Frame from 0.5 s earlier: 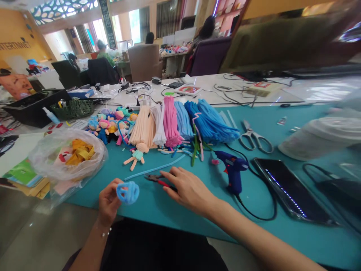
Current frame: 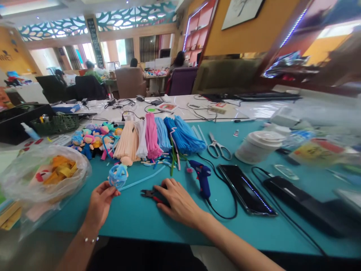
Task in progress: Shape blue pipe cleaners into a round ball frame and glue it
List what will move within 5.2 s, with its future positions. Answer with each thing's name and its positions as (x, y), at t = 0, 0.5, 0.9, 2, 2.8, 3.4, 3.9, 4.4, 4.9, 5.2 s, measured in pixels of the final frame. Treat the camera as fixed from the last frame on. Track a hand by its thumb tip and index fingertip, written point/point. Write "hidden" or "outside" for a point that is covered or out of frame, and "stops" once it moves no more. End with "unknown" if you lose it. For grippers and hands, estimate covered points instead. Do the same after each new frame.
blue pipe cleaner ball frame: (118, 176) (142, 153) (149, 163) (152, 167) (152, 168) (152, 168) (152, 168) (151, 167) (152, 167) (154, 166)
left hand: (116, 185)/(113, 186) (141, 162)/(137, 163) (146, 170)/(142, 170) (149, 174)/(144, 175) (149, 175)/(145, 176) (149, 174)/(145, 175) (149, 174)/(145, 174) (149, 174)/(145, 174) (147, 169)/(145, 173) (145, 170)/(145, 170)
right hand: (158, 204)/(153, 187) (157, 168)/(153, 167) (150, 170)/(151, 171) (150, 170)/(153, 176) (149, 171)/(152, 177) (149, 171)/(153, 177) (148, 170)/(150, 176) (148, 170)/(149, 176) (151, 169)/(150, 173) (153, 167)/(156, 174)

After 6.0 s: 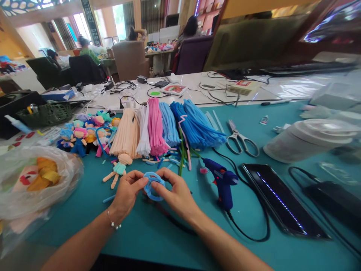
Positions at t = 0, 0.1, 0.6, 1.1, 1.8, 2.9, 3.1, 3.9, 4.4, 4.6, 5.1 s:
blue pipe cleaner ball frame: (154, 186) (154, 188) (153, 189) (153, 185) (156, 181) (93, 151) (100, 155) (127, 173) (133, 188) stops
long light blue pipe cleaner: (109, 198) (109, 198) (109, 198) (109, 198) (109, 198) (109, 198) (131, 186) (144, 177) (148, 182) stops
left hand: (150, 176)/(145, 180) (151, 178)/(146, 179) (149, 180)/(146, 180) (148, 175)/(146, 177) (141, 172)/(142, 171) (84, 146)/(90, 145) (92, 146)/(96, 145) (129, 163)/(130, 168) (136, 174)/(136, 184) (136, 175)/(136, 184) (138, 178)/(136, 185)
right hand: (153, 181)/(154, 182) (153, 180)/(156, 186) (153, 183)/(155, 188) (154, 179)/(156, 183) (153, 176)/(160, 179) (153, 173)/(154, 178) (137, 191)/(133, 192) (151, 174)/(146, 178) (151, 179)/(154, 186) (151, 179)/(154, 187) (155, 182)/(154, 188)

